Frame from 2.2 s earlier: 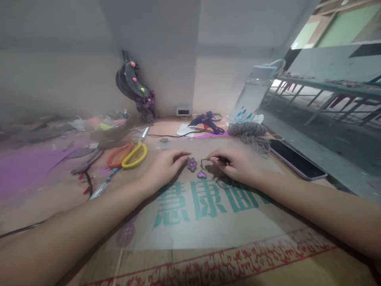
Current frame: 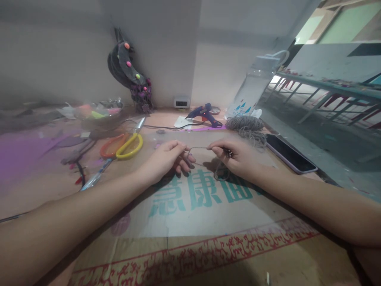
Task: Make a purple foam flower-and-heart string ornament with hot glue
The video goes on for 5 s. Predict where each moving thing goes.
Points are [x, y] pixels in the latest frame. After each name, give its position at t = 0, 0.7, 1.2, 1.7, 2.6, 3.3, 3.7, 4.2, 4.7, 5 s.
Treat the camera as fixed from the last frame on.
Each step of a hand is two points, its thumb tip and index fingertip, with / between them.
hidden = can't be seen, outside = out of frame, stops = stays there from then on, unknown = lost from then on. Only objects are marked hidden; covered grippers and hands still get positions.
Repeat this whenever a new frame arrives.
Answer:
purple foam flower: [190, 158] [190, 158] [190, 158] hidden hidden [188, 166] [187, 159] [189, 157] [190, 158] [195, 160]
purple foam heart on grey string: [192, 149] [184, 142] [207, 160] [207, 167] [201, 156] [201, 145] [193, 148] [190, 151] [195, 155] [199, 159]
pink thread snips: [228, 152] hidden hidden hidden hidden hidden [226, 194] [239, 200] [219, 157] [218, 157]
left hand: [189, 145]/[189, 152] [173, 138]/[177, 141] [181, 136]/[184, 142] [197, 162]/[201, 166] [200, 154]/[209, 166] [194, 149]/[194, 156] [187, 142]/[188, 146] [188, 144]/[190, 149] [196, 147]/[196, 158] [198, 154]/[201, 157]
right hand: [212, 148]/[208, 150] [220, 142]/[216, 147] [225, 141]/[220, 147] [220, 150]/[215, 154] [211, 150]/[207, 153] [220, 132]/[212, 134] [209, 176]/[216, 204] [213, 173]/[232, 201] [199, 166]/[196, 152] [196, 168]/[196, 165]

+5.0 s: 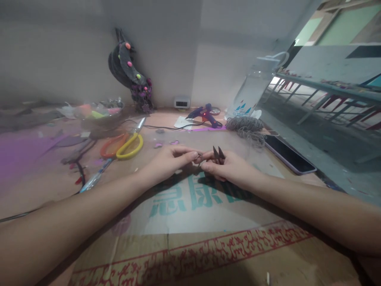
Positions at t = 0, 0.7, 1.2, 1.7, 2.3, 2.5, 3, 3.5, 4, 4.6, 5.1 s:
purple foam flower: [196, 160] [190, 156] [190, 151] [196, 152] [198, 158] [198, 159] [201, 161] [203, 163] [200, 163] stops
purple foam heart on grey string: [199, 160] [212, 165] [198, 168] [210, 188] [205, 185] [205, 185] [205, 185] [206, 185] [205, 184] [206, 184] [206, 152]
pink thread snips: [219, 157] [230, 162] [225, 163] [227, 164] [224, 163] [224, 163] [223, 162] [224, 161] [224, 161] [224, 161] [225, 136]
left hand: [199, 154]/[202, 158] [191, 158]/[191, 151] [194, 155]/[198, 152] [195, 152]/[197, 153] [196, 159]/[201, 159] [196, 160]/[201, 158] [200, 162]/[205, 162] [201, 165]/[205, 159] [200, 164]/[204, 164] [204, 165]/[205, 166] [204, 158]/[198, 164]
right hand: [197, 168]/[197, 165] [213, 158]/[205, 161] [207, 161]/[201, 165] [207, 161]/[206, 165] [207, 162]/[206, 164] [207, 162]/[206, 164] [206, 159]/[207, 162] [207, 159]/[207, 161] [206, 160]/[206, 162] [207, 159]/[207, 161] [219, 139]/[214, 130]

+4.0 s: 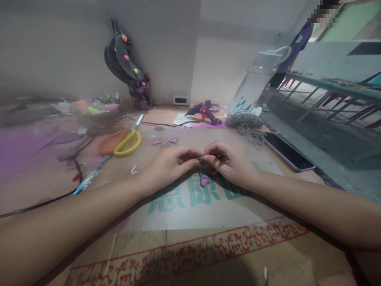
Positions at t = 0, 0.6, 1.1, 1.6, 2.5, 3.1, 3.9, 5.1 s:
purple foam heart on grey string: [204, 181] [204, 180] [205, 149] [203, 157] [197, 158] [199, 153] stops
pink thread snips: [223, 158] [223, 158] [224, 133] [216, 142] [204, 155] [205, 156] [205, 157] [214, 139]
left hand: [199, 161]/[203, 160] [202, 162]/[204, 163] [203, 155]/[197, 161] [199, 156]/[200, 160] [197, 153]/[196, 142] [196, 154]/[196, 142] [196, 155]/[197, 143] [196, 152]/[197, 147]
right hand: [205, 157]/[205, 159] [206, 156]/[206, 158] [218, 135]/[214, 126] unknown

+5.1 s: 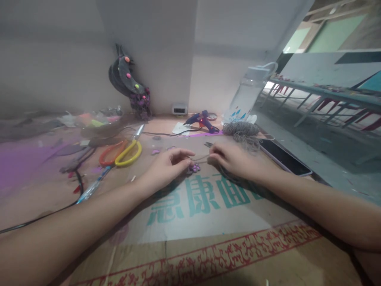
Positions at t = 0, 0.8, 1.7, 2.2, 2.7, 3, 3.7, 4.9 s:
purple foam flower: [194, 167] [195, 169] [190, 167] [190, 160] [191, 156] [186, 151] [189, 154] [189, 153]
purple foam heart on grey string: [197, 161] [199, 178] [197, 168] [199, 171] [202, 173] stops
blue hot glue gun: [202, 120] [202, 120] [202, 120] [202, 120] [202, 120] [202, 120] [201, 119] [232, 148]
left hand: [193, 161]/[194, 156] [194, 165]/[197, 167] [191, 169]/[193, 169] [192, 164]/[196, 162] [189, 157]/[192, 156] [185, 152]/[185, 152] [187, 154]/[187, 156] [188, 155]/[188, 156]
right hand: [211, 153]/[211, 156] [195, 173]/[189, 161] [199, 164]/[194, 167] [201, 165]/[198, 168] [201, 167]/[195, 161] [222, 138]/[216, 130] [208, 125]/[206, 119] [220, 158]/[219, 155]

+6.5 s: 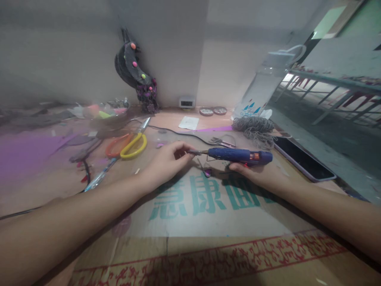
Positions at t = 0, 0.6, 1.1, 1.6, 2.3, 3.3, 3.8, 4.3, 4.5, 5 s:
blue hot glue gun: [239, 156] [238, 156] [238, 156] [238, 156] [238, 156] [237, 155] [248, 136] [215, 109] [207, 113] [210, 114]
right hand: [225, 165]/[230, 162] [225, 165]/[230, 162] [225, 164]/[231, 163] [226, 162]/[228, 161] [225, 163]/[228, 161] [227, 161]/[228, 162] [238, 142]/[232, 153] [211, 115]/[211, 113] [206, 117]/[207, 116] [218, 128]/[219, 127]

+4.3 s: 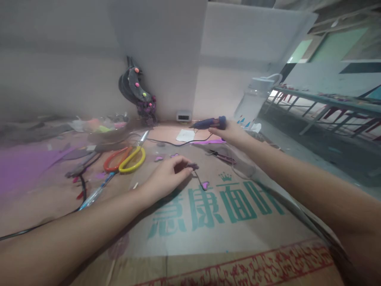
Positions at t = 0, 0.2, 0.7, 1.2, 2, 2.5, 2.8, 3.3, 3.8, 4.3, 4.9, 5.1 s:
purple foam flower: [194, 166] [195, 167] [193, 163] [193, 163] [194, 166] [194, 167] [195, 168] [195, 169] [196, 170] [196, 171] stops
purple foam heart on grey string: [205, 185] [205, 185] [205, 185] [202, 183] [203, 190] [200, 183] [206, 180] [204, 179] [206, 177] [208, 177] [206, 176] [204, 167]
blue hot glue gun: [210, 124] [203, 127] [206, 129] stops
right hand: [206, 130]/[207, 127] [202, 131]/[203, 130] [213, 142]/[214, 141] [202, 181]/[203, 184] [198, 196]/[193, 184] [204, 180]/[202, 187] [209, 175]/[204, 179] [214, 174]/[203, 177] [209, 172]/[201, 170] [210, 172]/[204, 172] [207, 171]/[202, 171] [207, 170]/[202, 172]

